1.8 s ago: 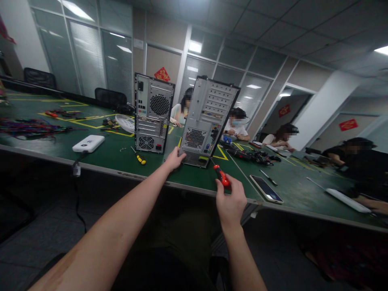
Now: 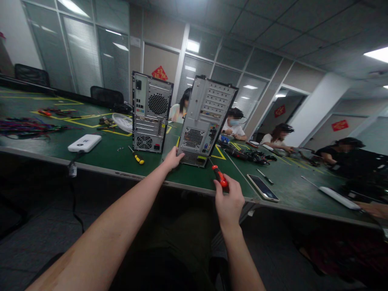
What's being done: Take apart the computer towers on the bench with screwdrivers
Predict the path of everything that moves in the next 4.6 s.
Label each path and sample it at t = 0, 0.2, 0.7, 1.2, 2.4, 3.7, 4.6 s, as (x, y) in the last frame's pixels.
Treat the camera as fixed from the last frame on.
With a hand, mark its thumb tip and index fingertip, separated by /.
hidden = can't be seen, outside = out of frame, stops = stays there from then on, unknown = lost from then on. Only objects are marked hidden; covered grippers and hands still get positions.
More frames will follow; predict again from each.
right hand: (218, 180)/(220, 174) (221, 182)/(218, 174) (220, 182)/(219, 174) (218, 177)/(219, 172) stops

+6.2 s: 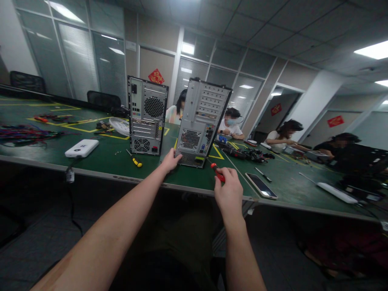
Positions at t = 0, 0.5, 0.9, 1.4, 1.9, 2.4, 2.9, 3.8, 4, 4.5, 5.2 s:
red and black screwdriver: (218, 172) (218, 172) (217, 172) (218, 172) (217, 173) (218, 174) (218, 174) (211, 166) (211, 166) (212, 168) (215, 171)
right hand: (218, 176)/(215, 173) (216, 175)/(215, 172) (214, 172)/(216, 173) (215, 171)/(217, 174) (214, 171)/(216, 174) (216, 178)/(215, 173) (215, 176)/(216, 171) (213, 170)/(214, 168) (211, 169)/(215, 170) (212, 169)/(216, 171) (217, 171)/(217, 176)

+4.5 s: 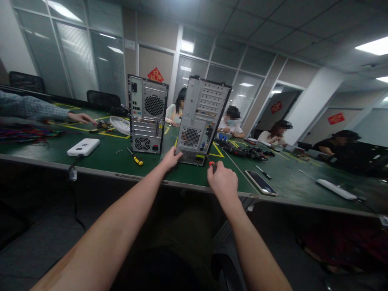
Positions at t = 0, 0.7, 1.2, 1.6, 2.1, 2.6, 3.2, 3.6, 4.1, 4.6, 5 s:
red and black screwdriver: (213, 166) (216, 169) (203, 172) (182, 172) (179, 170) (184, 171) (185, 171) (184, 171) (184, 171) (184, 171) (180, 169)
right hand: (212, 167)/(216, 168) (217, 169)/(217, 173) (203, 172)/(205, 175) (182, 174)/(183, 175) (179, 171)/(180, 173) (184, 171)/(185, 175) (185, 172)/(187, 175) (185, 172)/(186, 176) (185, 172)/(186, 175) (184, 170)/(185, 174) (181, 174)/(180, 170)

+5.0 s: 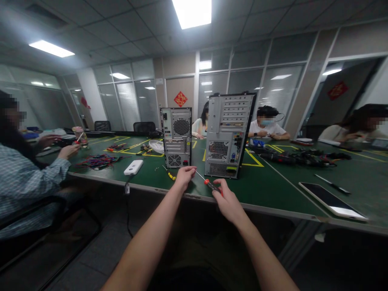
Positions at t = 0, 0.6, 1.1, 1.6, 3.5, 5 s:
red and black screwdriver: (211, 185) (207, 200) (209, 199) (210, 198) (210, 191) (211, 194)
small metal screw: (195, 169) (207, 173) (209, 175) hidden hidden hidden
left hand: (196, 169)/(197, 168) (208, 171)/(205, 170) (207, 170)/(208, 171) (203, 168)/(206, 171) unknown
right hand: (212, 190)/(211, 185) (199, 212)/(198, 201) (203, 209)/(201, 197) (203, 208)/(202, 195) (208, 199)/(203, 195) (207, 201)/(206, 195)

